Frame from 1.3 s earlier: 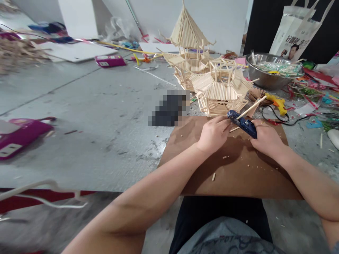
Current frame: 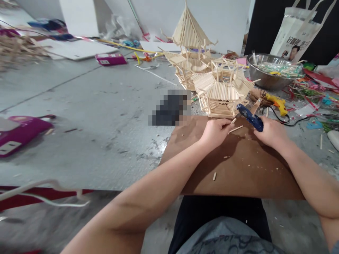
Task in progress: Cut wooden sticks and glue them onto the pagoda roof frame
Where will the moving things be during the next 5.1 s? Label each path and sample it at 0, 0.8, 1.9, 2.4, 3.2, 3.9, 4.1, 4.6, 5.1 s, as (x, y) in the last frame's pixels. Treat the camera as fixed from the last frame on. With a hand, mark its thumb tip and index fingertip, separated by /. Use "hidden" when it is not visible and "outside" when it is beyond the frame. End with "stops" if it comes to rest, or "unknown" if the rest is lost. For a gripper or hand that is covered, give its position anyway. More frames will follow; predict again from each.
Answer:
bunch of short wooden sticks: (233, 122) hidden (237, 130) (238, 135) (239, 137) (239, 138) (240, 137) stops
short wooden stick: (236, 128) (236, 128) (245, 128) (242, 132) (242, 137) (242, 137) (243, 136) stops
left hand: (233, 125)/(231, 131) (236, 129)/(234, 131) (240, 132)/(239, 134) (241, 136)/(242, 139) (241, 139)/(244, 140) (241, 140)/(241, 143) (242, 140)/(240, 144) stops
right hand: (256, 129)/(257, 121) (251, 131)/(261, 119) (249, 126)/(242, 122) (245, 132)/(238, 129) (242, 137)/(243, 136) (242, 136)/(240, 136) (247, 131)/(244, 130) (265, 116)/(268, 120) (265, 116)/(266, 120)

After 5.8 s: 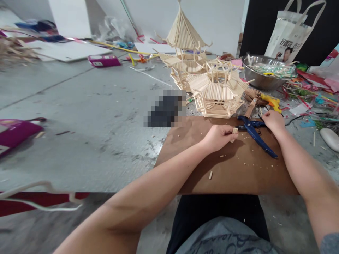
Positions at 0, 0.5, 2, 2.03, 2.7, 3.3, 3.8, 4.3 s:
bunch of short wooden sticks: (234, 133) (233, 132) (232, 130) (232, 130) (233, 132) (232, 134) (229, 128) (231, 130)
medium wooden stick: (261, 112) (266, 111) (234, 124) (235, 124) (234, 128) (233, 130) (229, 121) (232, 125)
left hand: (237, 136)/(235, 141) (237, 134)/(234, 138) (235, 132)/(234, 135) (235, 133)/(233, 136) (235, 136)/(235, 140) (236, 138)/(237, 140) (233, 132)/(233, 132) (234, 135)/(233, 135)
right hand: (263, 116)/(263, 118) (270, 116)/(270, 118) (235, 138)/(235, 140) (236, 138)/(235, 140) (234, 131)/(232, 133) (234, 133)/(231, 135) (249, 135)/(256, 130) (256, 141)/(258, 135)

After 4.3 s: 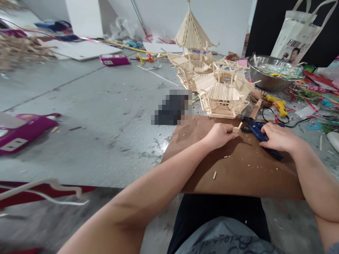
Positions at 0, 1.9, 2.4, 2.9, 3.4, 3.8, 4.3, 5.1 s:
blue ratchet cutter: (258, 131) (265, 112) (251, 120) (245, 125) (245, 126) (244, 126) (243, 127) (247, 126)
bunch of short wooden sticks: (236, 131) hidden (229, 122) (229, 124) (229, 125) stops
medium wooden stick: (239, 126) hidden (232, 118) (237, 117) (238, 117) (237, 118) (236, 118) hidden
right hand: (261, 142)/(263, 136) (257, 129)/(254, 119) (256, 133)/(257, 118) (252, 136)/(252, 121) (252, 136)/(252, 126) (250, 136)/(252, 129) (250, 136)/(252, 131) (249, 134)/(254, 128)

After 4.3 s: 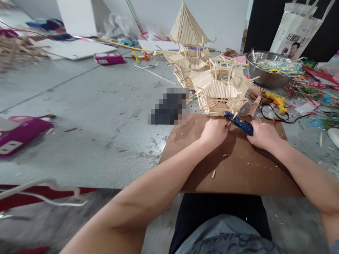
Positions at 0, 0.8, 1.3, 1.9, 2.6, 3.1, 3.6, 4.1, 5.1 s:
blue ratchet cutter: (242, 125) (246, 123) (252, 121) (254, 123) (249, 121) stops
bunch of short wooden sticks: (229, 124) (229, 123) (231, 126) (233, 129) (221, 130) (222, 133) stops
long wooden stick: hidden hidden hidden hidden hidden (191, 98) (190, 98) (185, 99) (266, 130)
right hand: (249, 134)/(251, 129) (248, 132)/(253, 126) (252, 130)/(255, 119) (251, 134)/(253, 116) (243, 137)/(241, 130) (245, 133)/(242, 130) (246, 133)/(242, 130) (245, 133)/(242, 129) (253, 129)/(246, 125)

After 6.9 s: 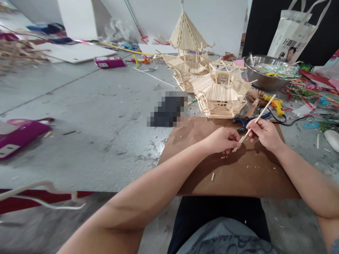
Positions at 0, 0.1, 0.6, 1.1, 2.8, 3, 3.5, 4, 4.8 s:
blue ratchet cutter: (245, 123) (245, 123) (245, 123) (245, 123) (260, 112) (268, 109) (245, 123) (242, 124) (242, 125)
long wooden stick: (255, 122) (256, 122) (251, 119) (250, 117) (243, 110) (241, 97) (242, 94) (249, 98) (252, 100)
left hand: (241, 147)/(239, 145) (242, 147)/(242, 146) (242, 146)/(242, 149) (241, 144)/(240, 148) (241, 138)/(242, 142) (235, 129)/(236, 133) (224, 120)/(228, 123) (225, 122)/(230, 124) (227, 124)/(228, 126)
right hand: (249, 123)/(248, 129) (248, 126)/(246, 130) (242, 136)/(239, 138) (245, 130)/(242, 129) (253, 134)/(243, 124) (256, 126)/(252, 115) (251, 134)/(251, 119) (248, 136)/(248, 122) (249, 137)/(248, 123)

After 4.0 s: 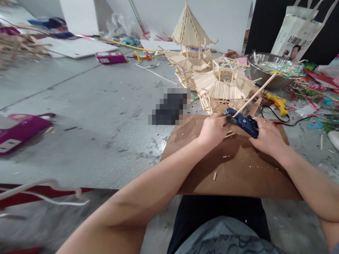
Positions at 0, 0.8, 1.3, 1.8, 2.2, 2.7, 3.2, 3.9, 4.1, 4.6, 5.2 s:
blue ratchet cutter: (246, 123) (245, 124) (244, 125) (245, 126) (251, 135) (252, 139) (252, 143) (251, 144) (250, 145) (254, 146) (254, 140)
long wooden stick: (253, 97) (256, 99) (254, 99) (249, 101) (247, 113) (248, 118) (249, 120) (250, 123) (250, 122) (253, 123) (254, 115)
left hand: (228, 121)/(232, 123) (230, 122)/(231, 125) (231, 124)/(232, 127) (231, 125)/(231, 130) (232, 124)/(230, 125) (234, 125)/(232, 126) (235, 125)/(233, 132) (236, 130)/(232, 131) (235, 130)/(232, 131) (239, 130)/(235, 130) (237, 123)/(234, 129)
right hand: (251, 136)/(251, 121) (252, 136)/(251, 122) (251, 135)/(252, 127) (250, 138)/(252, 135) (248, 145)/(251, 146) (249, 149)/(247, 148) (250, 151)/(246, 149) (248, 154)/(250, 156) (248, 154)/(250, 156) (254, 157)/(249, 156) (255, 154)/(249, 149)

